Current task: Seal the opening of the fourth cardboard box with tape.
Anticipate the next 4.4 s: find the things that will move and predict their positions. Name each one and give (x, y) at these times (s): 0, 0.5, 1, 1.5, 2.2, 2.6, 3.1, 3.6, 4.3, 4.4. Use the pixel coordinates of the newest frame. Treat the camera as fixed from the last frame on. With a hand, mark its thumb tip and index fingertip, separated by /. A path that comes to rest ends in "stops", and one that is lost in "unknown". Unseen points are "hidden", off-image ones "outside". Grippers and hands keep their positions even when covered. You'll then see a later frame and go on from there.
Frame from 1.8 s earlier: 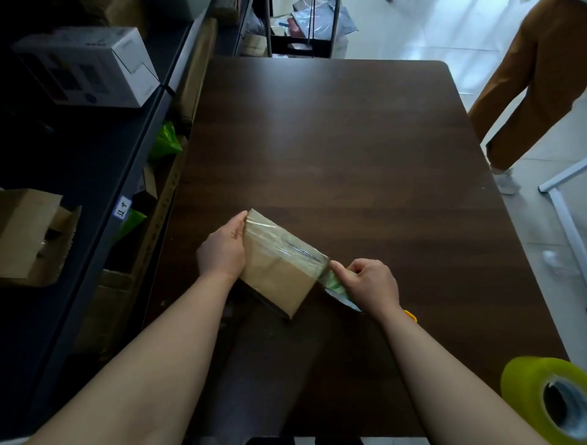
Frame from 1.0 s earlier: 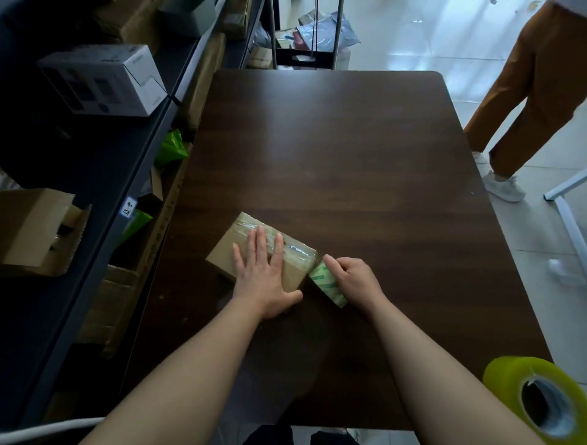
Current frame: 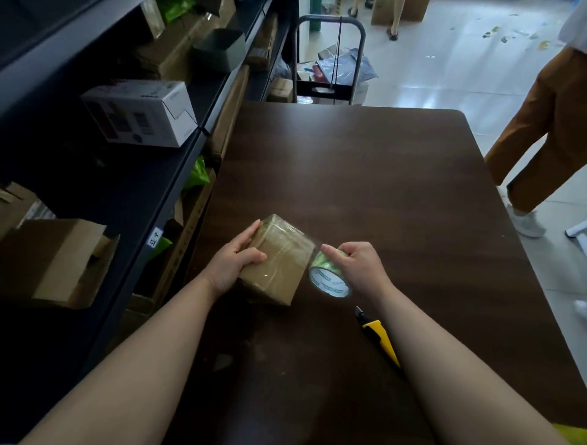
small cardboard box with shipping label: (277, 260) (260, 252) (247, 243) (289, 257) (283, 261) (277, 264) (270, 257) (274, 249) (265, 236) (262, 235)
clear tape roll with green-printed core: (330, 273) (305, 267) (285, 252) (348, 275) (350, 278) (342, 279) (330, 279) (327, 241) (314, 246) (309, 246)
left hand: (268, 255)/(264, 220) (244, 243)/(237, 211) (256, 254)/(238, 205) (272, 252)/(255, 224) (259, 252)/(253, 230) (254, 256)/(248, 236) (296, 263)/(276, 225) (290, 251)/(272, 209) (253, 233)/(248, 202) (250, 231)/(246, 202)
right hand: (321, 247)/(335, 271) (298, 238)/(316, 260) (292, 223)/(299, 253) (344, 248)/(357, 272) (339, 252)/(355, 274) (330, 252)/(346, 272) (322, 251)/(336, 273) (325, 212)/(343, 237) (303, 223)/(322, 243) (298, 222)/(317, 242)

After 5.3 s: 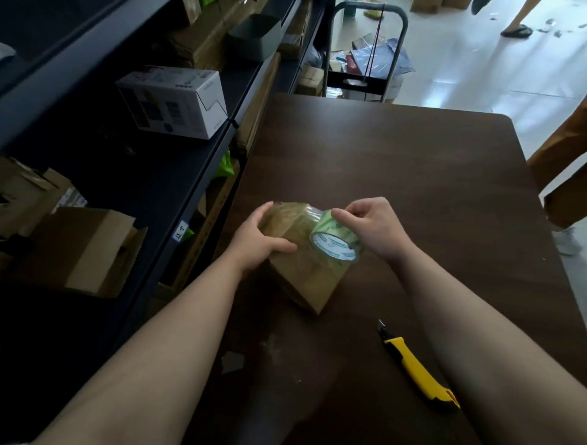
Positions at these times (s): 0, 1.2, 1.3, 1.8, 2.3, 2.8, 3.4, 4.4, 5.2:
small cardboard box with shipping label: (305, 257) (295, 267) (294, 267) (288, 265) (287, 267) (295, 274) (295, 274) (295, 274) (301, 279)
clear tape roll with green-printed core: (336, 237) (363, 288) (359, 289) (339, 296) (349, 330) (354, 341) (350, 347) (313, 358) (252, 359)
yellow and black utility knife: (419, 370) (419, 370) (419, 370) (419, 370) (419, 370) (413, 361) (407, 353) (372, 307) (384, 321)
left hand: (297, 247)/(274, 200) (270, 254)/(266, 237) (268, 254)/(265, 238) (273, 247)/(258, 223) (288, 259)/(284, 233) (332, 317)/(316, 315) (336, 316)/(335, 312) (316, 316)/(310, 317) (259, 342)/(248, 310)
right hand: (330, 210)/(337, 225) (353, 266)/(368, 284) (351, 267)/(365, 284) (341, 266)/(354, 290) (355, 309)/(360, 334) (356, 310)/(352, 334) (394, 350)/(399, 335) (371, 309)/(370, 284) (337, 299)/(324, 278)

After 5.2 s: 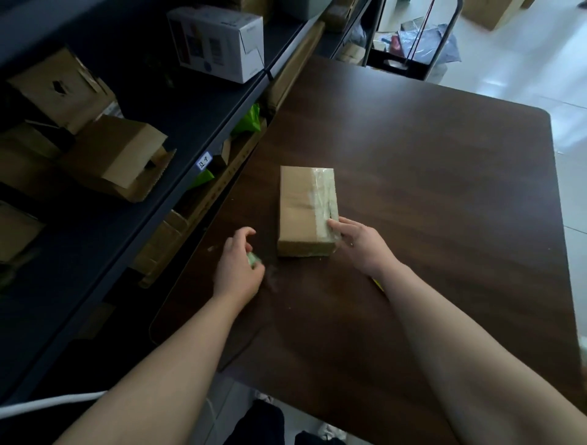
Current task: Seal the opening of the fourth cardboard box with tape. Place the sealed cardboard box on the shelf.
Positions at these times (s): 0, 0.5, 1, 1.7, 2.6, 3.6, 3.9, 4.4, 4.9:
small cardboard box with shipping label: (307, 209) (309, 224) (317, 234) (317, 233) (320, 240) (326, 223) (322, 221) (322, 224) (323, 216)
clear tape roll with green-printed core: (252, 262) (254, 297) (249, 284) stops
left hand: (260, 263)/(255, 233) (268, 237)/(260, 222) (274, 187)/(263, 184) (302, 188)/(287, 180) (277, 199)/(278, 216) (302, 195)/(283, 178) (326, 203)/(299, 186) (304, 206)/(295, 200) (299, 193)/(271, 176)
right hand: (337, 239)/(329, 221) (333, 244)/(348, 215) (361, 195)/(365, 183) (333, 191)/(337, 207) (373, 202)/(364, 227) (355, 202)/(370, 187) (333, 207)/(349, 190) (351, 211)/(362, 195) (354, 209)/(363, 204)

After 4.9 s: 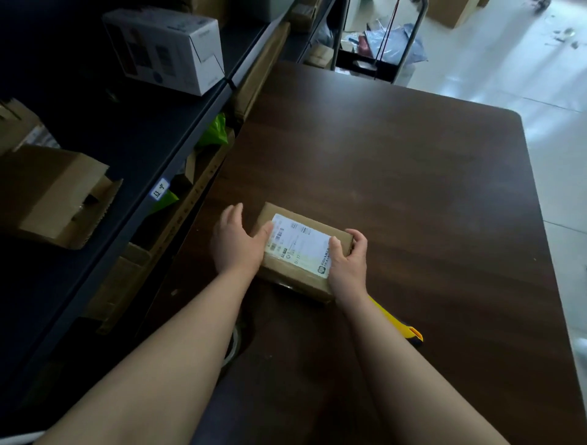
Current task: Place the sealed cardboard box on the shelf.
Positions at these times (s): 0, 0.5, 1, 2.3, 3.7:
small cardboard box with shipping label: (301, 251) (288, 243) (262, 210) hidden hidden
left hand: (272, 223)/(239, 204) (275, 263)/(253, 245) (235, 232)/(206, 211) unknown
right hand: (335, 237)/(344, 230) (319, 246)/(325, 231) (307, 209)/(306, 187) unknown

